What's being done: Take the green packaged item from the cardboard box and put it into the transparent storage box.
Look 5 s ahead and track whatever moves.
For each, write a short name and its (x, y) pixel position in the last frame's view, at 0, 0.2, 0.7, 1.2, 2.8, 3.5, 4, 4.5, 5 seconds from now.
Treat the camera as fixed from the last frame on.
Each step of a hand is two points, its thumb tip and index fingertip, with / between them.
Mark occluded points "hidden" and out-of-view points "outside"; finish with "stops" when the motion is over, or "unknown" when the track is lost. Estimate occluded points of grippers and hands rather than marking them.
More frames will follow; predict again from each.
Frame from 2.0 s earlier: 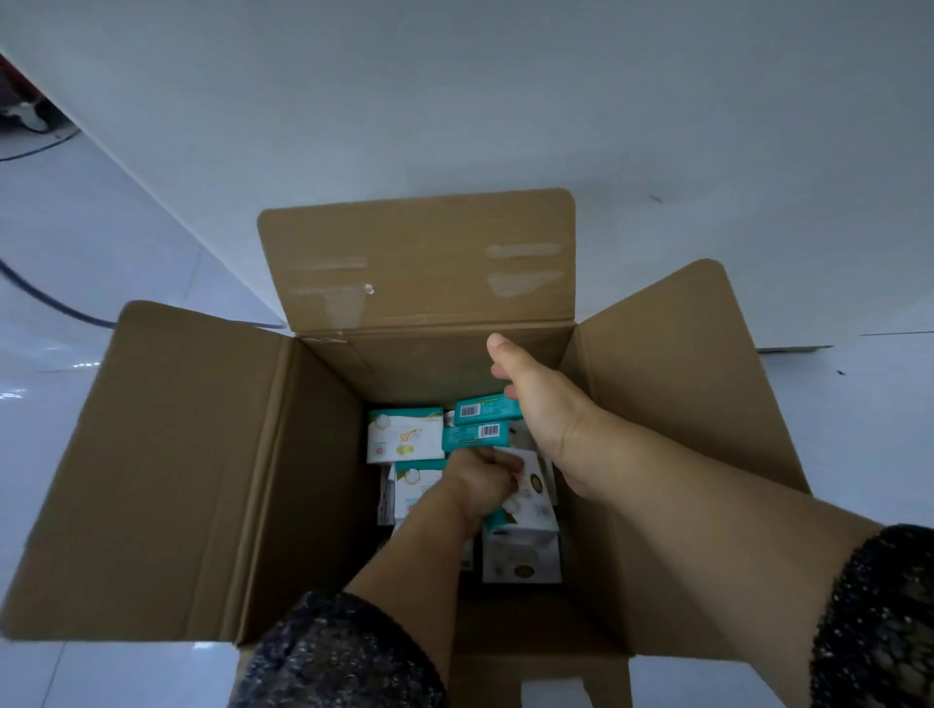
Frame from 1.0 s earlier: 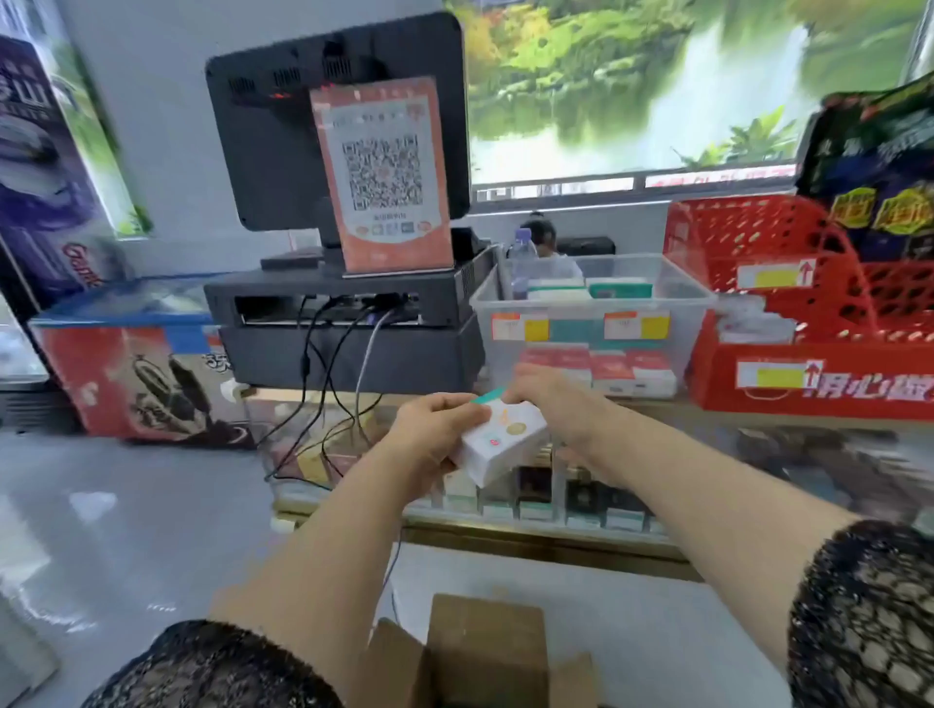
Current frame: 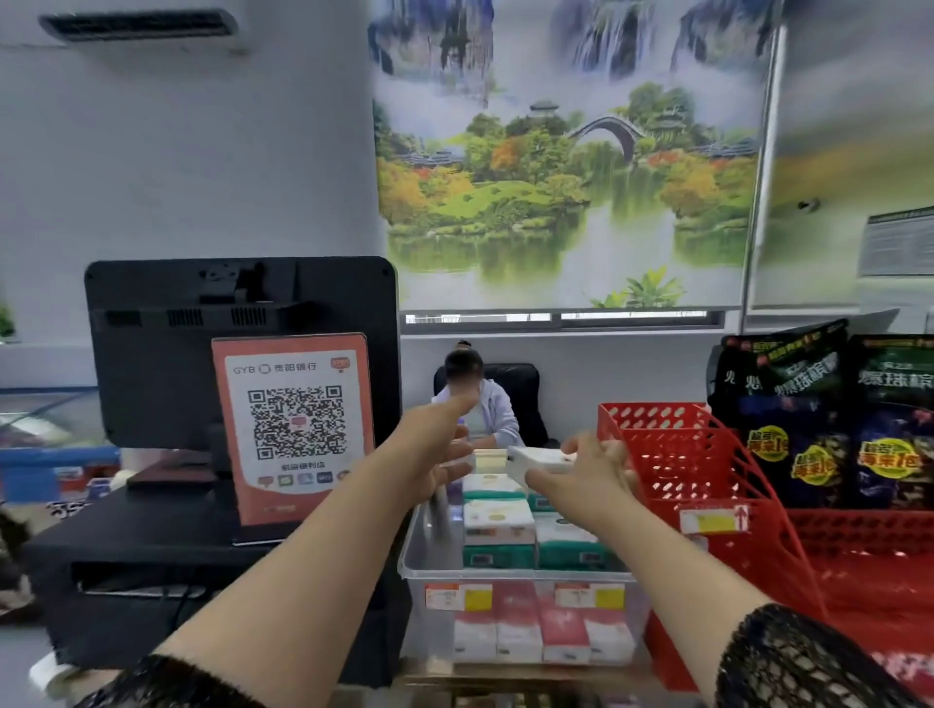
green and white tissue pack: (541, 467) (562, 490) (560, 508) (560, 516) stops
left hand: (480, 396)/(474, 414) (470, 398)/(468, 415) (482, 394)/(482, 406) (485, 400)/(483, 412) outside outside outside outside outside
right hand: (526, 465)/(564, 448) (540, 487)/(581, 480) (543, 502)/(578, 484) (557, 524)/(579, 502) outside outside outside outside outside

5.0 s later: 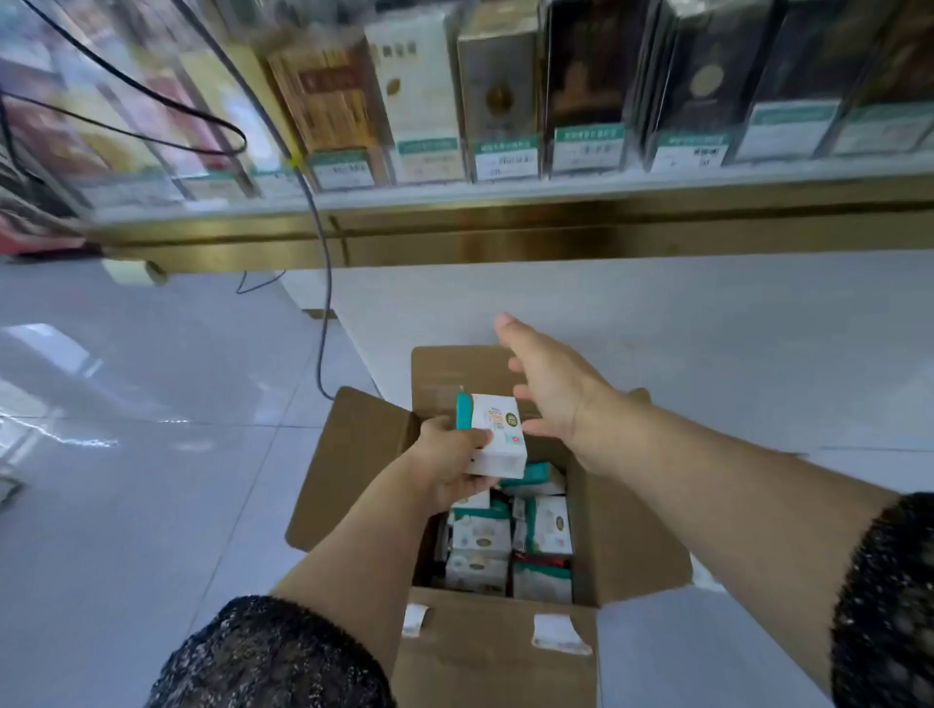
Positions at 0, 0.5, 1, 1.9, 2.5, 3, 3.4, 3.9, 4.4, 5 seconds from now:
green and white tissue pack: (493, 434) hidden hidden outside outside outside stops

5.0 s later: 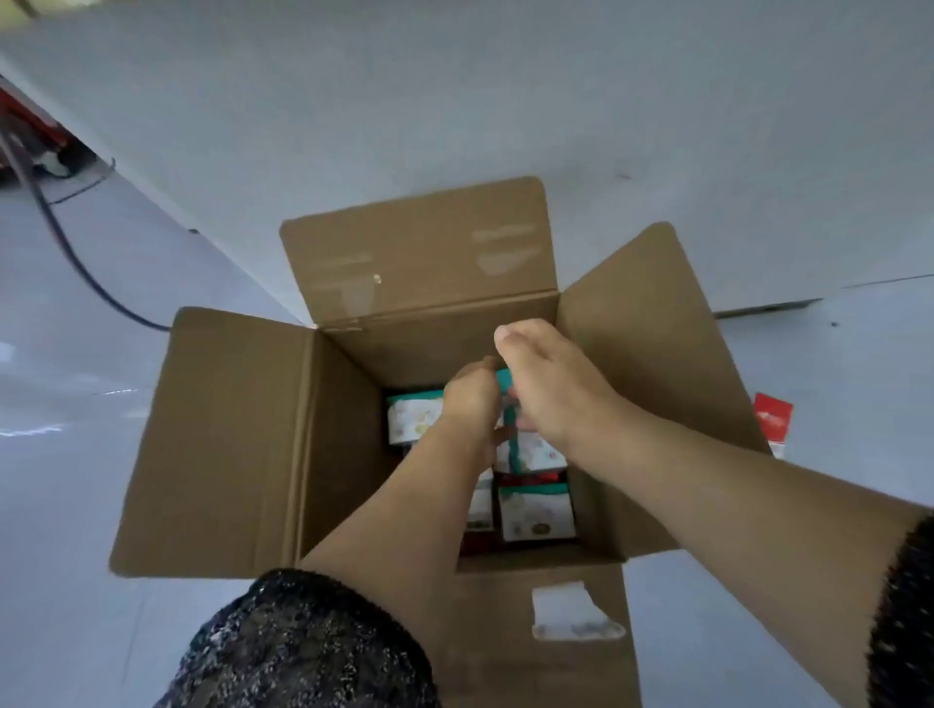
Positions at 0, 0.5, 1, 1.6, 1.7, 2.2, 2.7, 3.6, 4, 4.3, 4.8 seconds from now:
right hand: (496, 321)/(486, 334) (508, 304)/(495, 313) (497, 283)/(488, 295) unknown

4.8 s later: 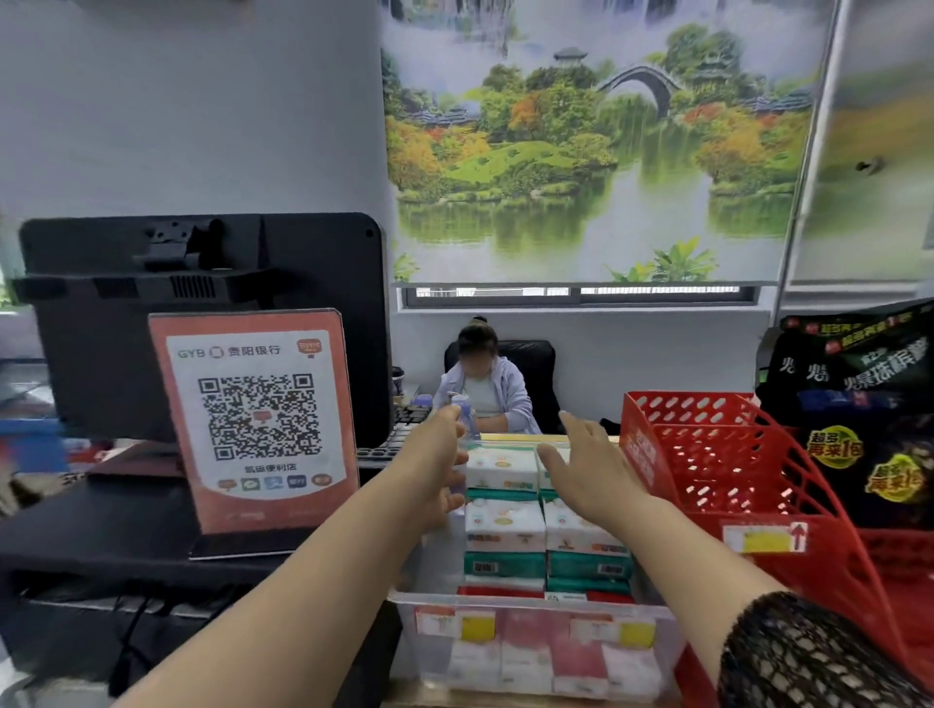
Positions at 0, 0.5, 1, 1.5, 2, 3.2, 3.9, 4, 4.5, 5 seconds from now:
green and white tissue pack: outside outside outside outside outside outside outside outside outside (497, 690)
left hand: (461, 407)/(475, 429) (418, 434)/(430, 467) outside outside outside outside outside outside outside (445, 585)/(456, 592)
right hand: (540, 441)/(559, 408) (525, 382)/(522, 388) outside outside outside outside outside outside outside (534, 634)/(555, 490)

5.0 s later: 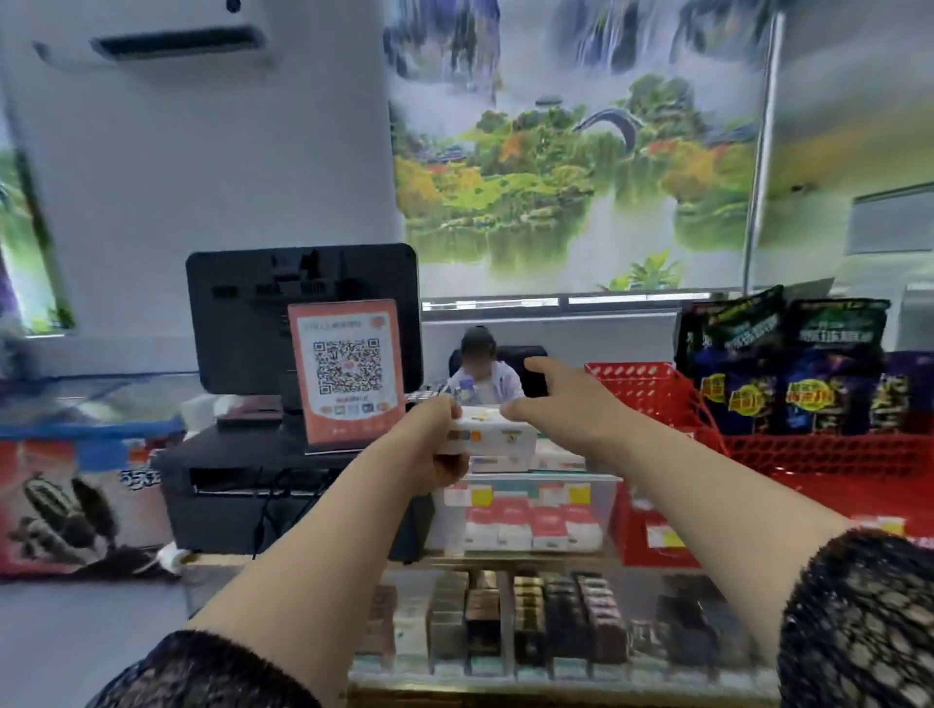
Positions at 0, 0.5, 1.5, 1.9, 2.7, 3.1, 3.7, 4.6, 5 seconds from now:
green and white tissue pack: (487, 434) (493, 366) (551, 423) stops
left hand: (464, 420)/(469, 426) (486, 363)/(494, 376) (481, 358)/(489, 374) (482, 363)/(487, 379) (451, 368)/(463, 382) (416, 434)/(422, 449) outside outside outside
right hand: (499, 400)/(512, 364) (513, 388)/(512, 362) (567, 437)/(552, 416) (553, 431)/(554, 415) (519, 333)/(523, 348) (494, 389)/(492, 399) outside outside outside

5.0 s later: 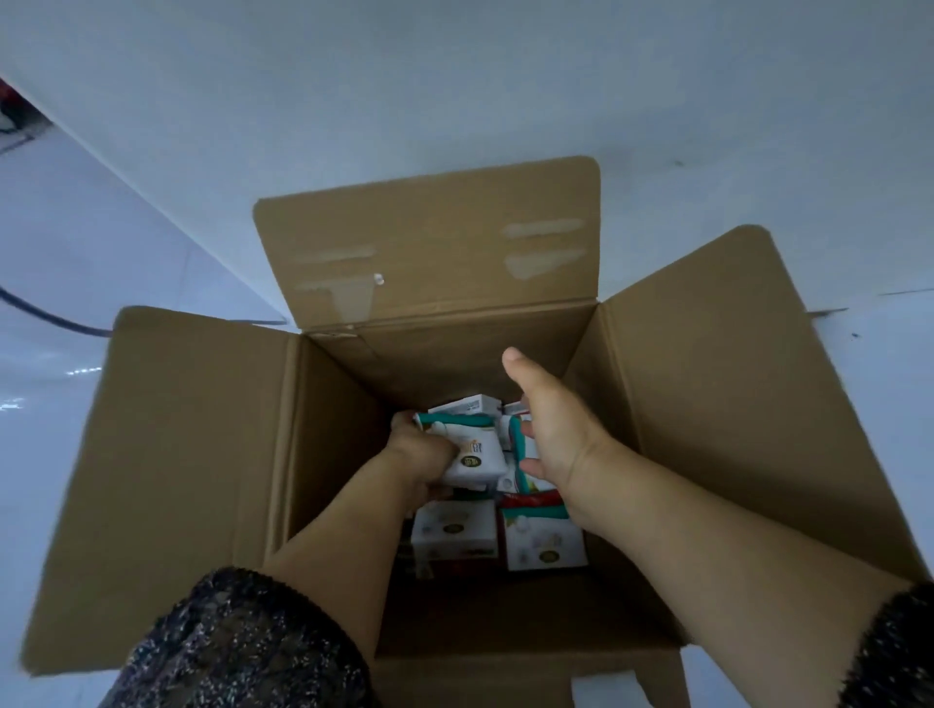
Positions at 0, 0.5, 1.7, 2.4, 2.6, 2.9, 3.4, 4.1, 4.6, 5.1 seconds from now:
left hand: (460, 438)/(429, 413) (337, 341)/(282, 257) unknown

